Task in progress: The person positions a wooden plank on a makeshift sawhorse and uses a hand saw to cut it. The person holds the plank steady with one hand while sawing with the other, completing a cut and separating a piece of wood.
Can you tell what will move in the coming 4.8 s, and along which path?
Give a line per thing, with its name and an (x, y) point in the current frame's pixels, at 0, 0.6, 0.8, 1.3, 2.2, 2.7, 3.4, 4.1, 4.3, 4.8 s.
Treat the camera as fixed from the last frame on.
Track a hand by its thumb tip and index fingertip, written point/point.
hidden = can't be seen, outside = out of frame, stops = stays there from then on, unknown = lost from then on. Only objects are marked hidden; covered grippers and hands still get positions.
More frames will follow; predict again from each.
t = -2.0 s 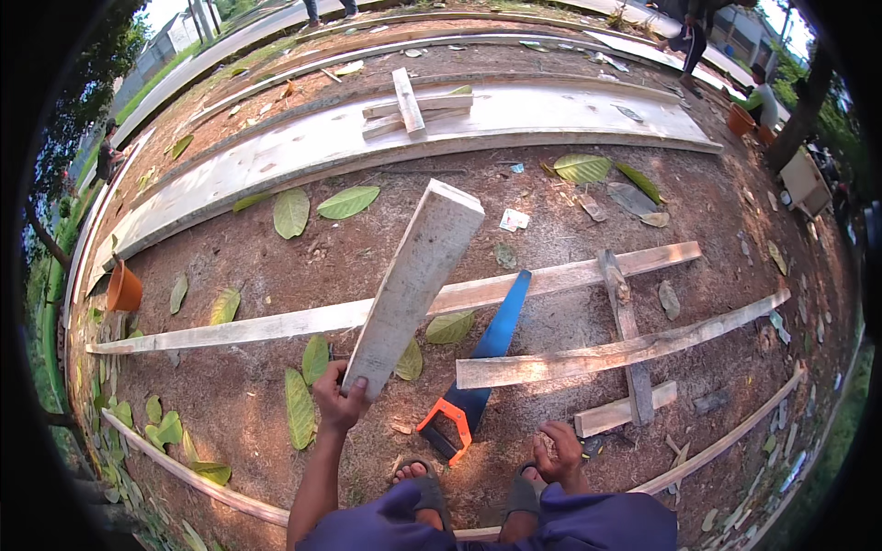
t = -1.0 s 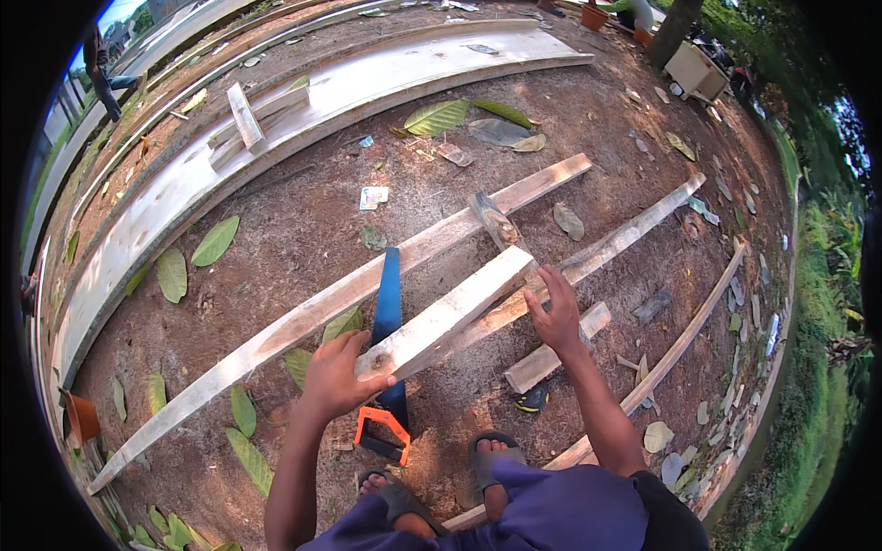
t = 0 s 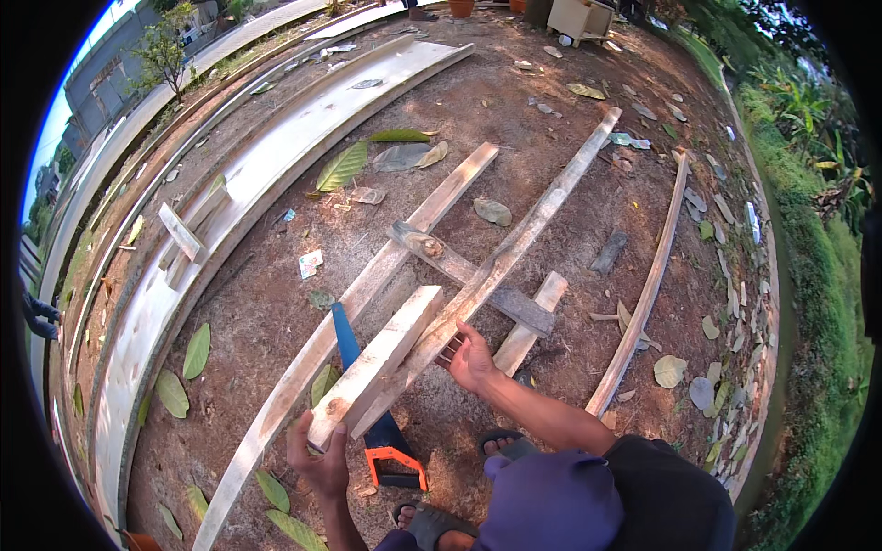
short pale wooden plank with a knot: (376, 362) (349, 399) (359, 401) (364, 401) (405, 377) (433, 363) (446, 364) (427, 369) (421, 370) (413, 397)
long weathered wooden plank: (503, 262) (508, 289) (510, 290) (505, 295) (517, 282) (526, 264) (536, 258) (502, 282) (494, 284) (485, 309)
left hand: (337, 429)/(308, 416) (299, 474)/(292, 468) (310, 473)/(302, 467) (317, 475)/(312, 468) (338, 446)/(322, 436) (378, 436)/(348, 414) (405, 445)/(347, 412) (382, 457)/(345, 426) (375, 457)/(342, 430) (369, 475)/(333, 446)
right hand: (459, 322)/(442, 324) (470, 344)/(458, 339) (472, 345)/(467, 345) (472, 343)/(469, 345) (472, 340)/(465, 341) (487, 346)/(467, 351) (476, 339)/(465, 343) (484, 337)/(450, 342) (489, 330)/(446, 336) (477, 347)/(426, 349)

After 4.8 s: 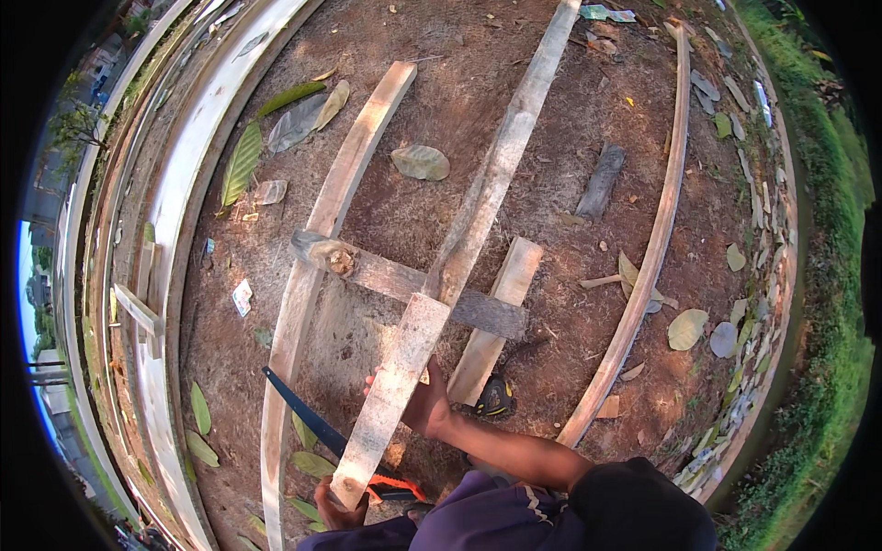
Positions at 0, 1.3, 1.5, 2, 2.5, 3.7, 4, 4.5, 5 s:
short pale wooden plank with a knot: (393, 395) (217, 380) (241, 425) (244, 446) (249, 458) stops
long weathered wooden plank: (455, 262) (463, 252) (451, 261) (376, 403) (454, 308) hidden hidden outside (451, 475)
left hand: (369, 494)/(327, 481) (231, 478)/(236, 468) (253, 489)/(261, 486) (300, 511)/(262, 495) (357, 550)/(350, 510) (397, 489)/(350, 469) outside/(187, 539) outside/(243, 539) (378, 541)/(381, 518)
right hand: (435, 352)/(378, 367) (403, 368)/(402, 359) (389, 375)/(393, 364) (376, 454)/(344, 423) (432, 425)/(407, 416) unknown

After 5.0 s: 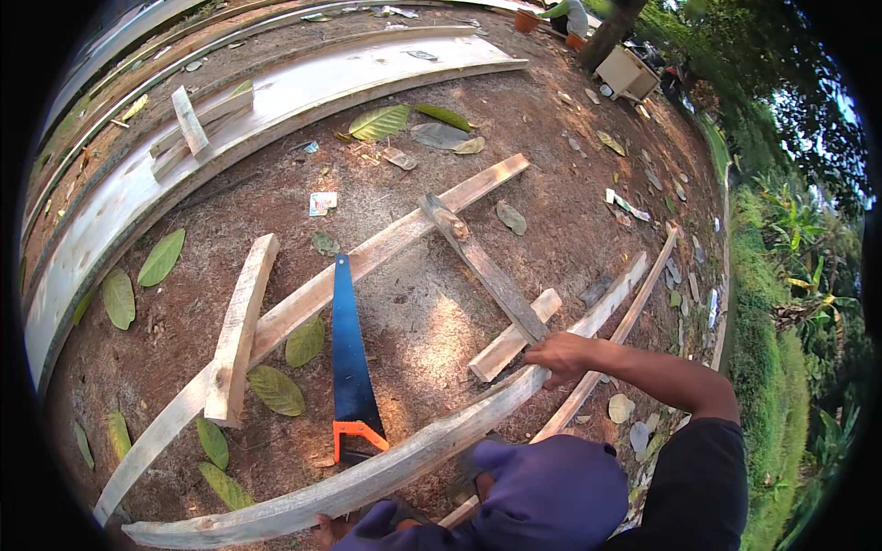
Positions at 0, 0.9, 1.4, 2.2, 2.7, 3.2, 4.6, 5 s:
long weathered wooden plank: (448, 438) (430, 360) (414, 365) (479, 321) (530, 308) (513, 292) (532, 281) (536, 284)
grey knotted wooden board: (485, 269) (485, 269) (485, 269) (485, 269) (485, 269) (485, 269) (462, 274) (468, 281)
left hand: (306, 510)/(308, 488) (432, 374)/(448, 369) (240, 506)/(242, 496) (191, 481)/(192, 485) (178, 508)/(166, 501) (225, 430)/(218, 422) (339, 376)/(323, 374) (340, 379)/(324, 379)
right hand: (550, 383)/(533, 363) (510, 334)/(481, 307) (491, 358)/(496, 337) (432, 339)/(430, 333) (456, 331)/(450, 330) (561, 240)/(551, 242) (498, 333)/(517, 310) (530, 295)/(548, 287)

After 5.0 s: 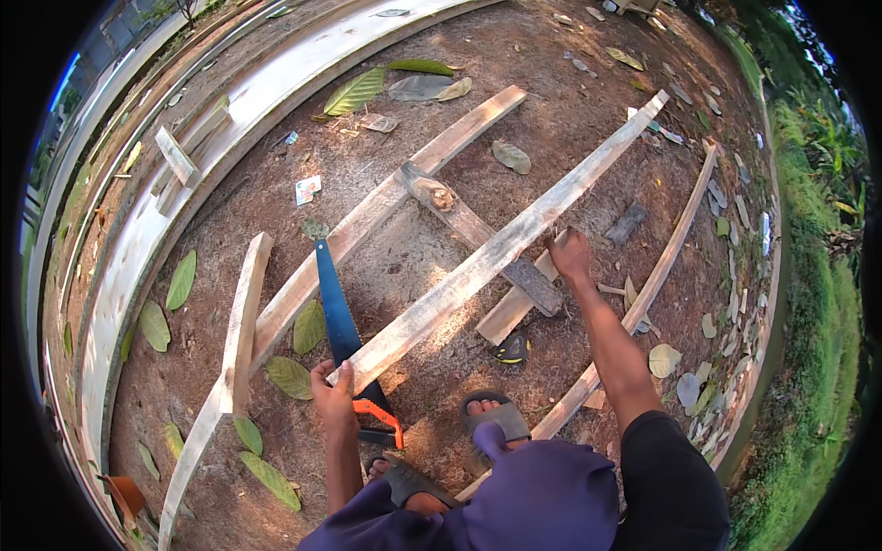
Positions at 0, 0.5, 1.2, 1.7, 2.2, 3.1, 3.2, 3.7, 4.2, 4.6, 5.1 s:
short pale wooden plank with a knot: (244, 321) (244, 321) (244, 321) (244, 321) (244, 321) (242, 320) (243, 314) (418, 334) (453, 299) (446, 300) (443, 305)
long weathered wooden plank: (513, 240) (468, 261) (453, 268) (459, 268) (447, 275) (433, 294) stops
grey knotted wooden board: (478, 234) (452, 234) (426, 246) (430, 249) (435, 252) (425, 257) stops
small wooden offcut block: (525, 293) (499, 322) stops
left hand: (343, 362)/(332, 362) (324, 385)/(314, 383) (319, 383)/(310, 381) (319, 380)/(311, 379) (325, 378)/(318, 377) (232, 405)/(233, 391) (229, 421)/(229, 399) (321, 416)/(312, 404) (355, 401)/(337, 389) (347, 399)/(331, 394) (346, 401)/(331, 396)
right hand: (548, 241)/(569, 228) (488, 306)/(503, 275) (472, 312)/(488, 288) (481, 321)/(497, 290) (485, 320)/(500, 293) (452, 333)/(451, 313) (453, 320)/(452, 297) (515, 259)/(513, 258) (536, 224)/(540, 221) (525, 229)/(527, 226) (525, 230)/(530, 225)

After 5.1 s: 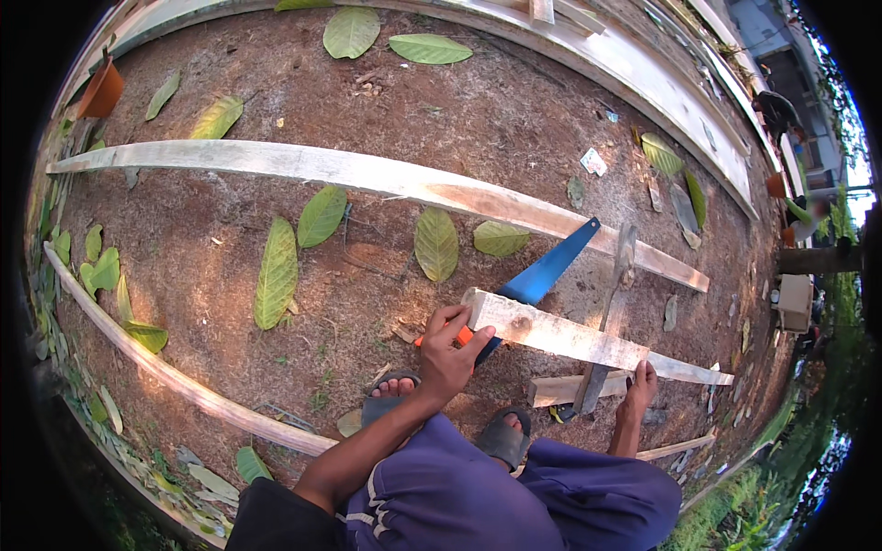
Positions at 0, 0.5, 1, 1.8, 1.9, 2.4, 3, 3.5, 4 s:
short pale wooden plank with a knot: (562, 337) (561, 338) (551, 338) (545, 339) (546, 341) (546, 343) (566, 344) (554, 353) (476, 383)
long weathered wooden plank: (661, 366) (661, 366) (664, 360) (667, 357) (668, 358) (659, 354) (599, 348) stops
left hand: (489, 333)/(469, 309) (478, 332)/(448, 304) (471, 336)/(447, 303) (469, 332)/(444, 302) (469, 333)/(445, 302) (476, 333)/(455, 304) (498, 337)/(482, 308) (481, 337)/(483, 332) (407, 353)/(414, 347)
right hand: (643, 363)/(642, 361) (642, 362)/(638, 361) (634, 365)/(632, 360) (633, 365)/(632, 360) (633, 365)/(632, 361) (633, 367)/(633, 365) (646, 373)/(647, 365) (627, 413)/(638, 400) (566, 435)/(577, 415)

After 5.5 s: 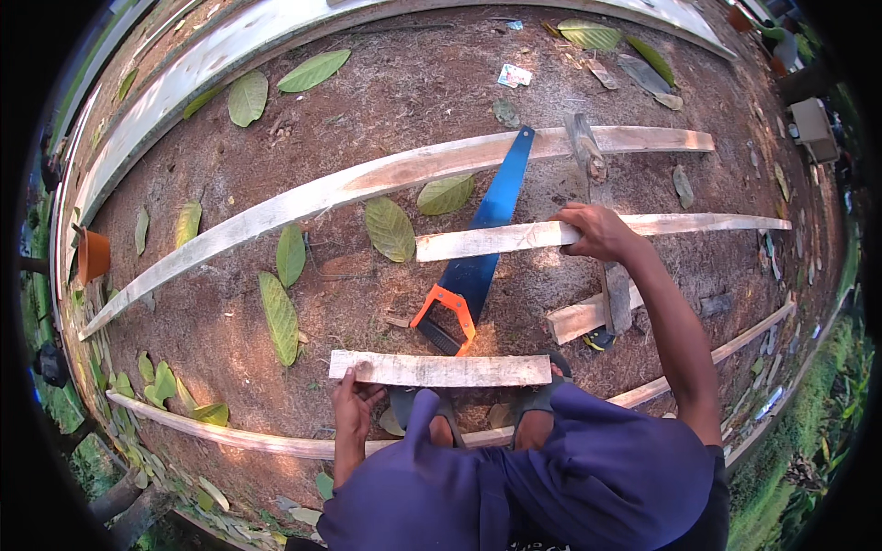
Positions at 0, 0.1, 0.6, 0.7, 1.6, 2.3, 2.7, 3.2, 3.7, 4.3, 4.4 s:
short pale wooden plank with a knot: (441, 371) (441, 369) (440, 365) (440, 366) (432, 370) (567, 260) (558, 259) stops
long weathered wooden plank: (620, 227) (624, 226) (626, 222) (625, 221) (689, 246) stops
left hand: (349, 369)/(362, 367) (348, 368)/(362, 366) (348, 364)/(362, 363) (348, 364)/(362, 363) (328, 367)/(336, 357) (479, 276)/(498, 278) (472, 273)/(488, 286) (466, 272)/(478, 285) stops
right hand: (568, 252)/(555, 222) (566, 252)/(554, 220) (569, 251)/(552, 217) (569, 251)/(552, 217) (556, 303)/(562, 276) (674, 248)/(677, 238) (663, 244)/(669, 232) (658, 240)/(659, 229) stops

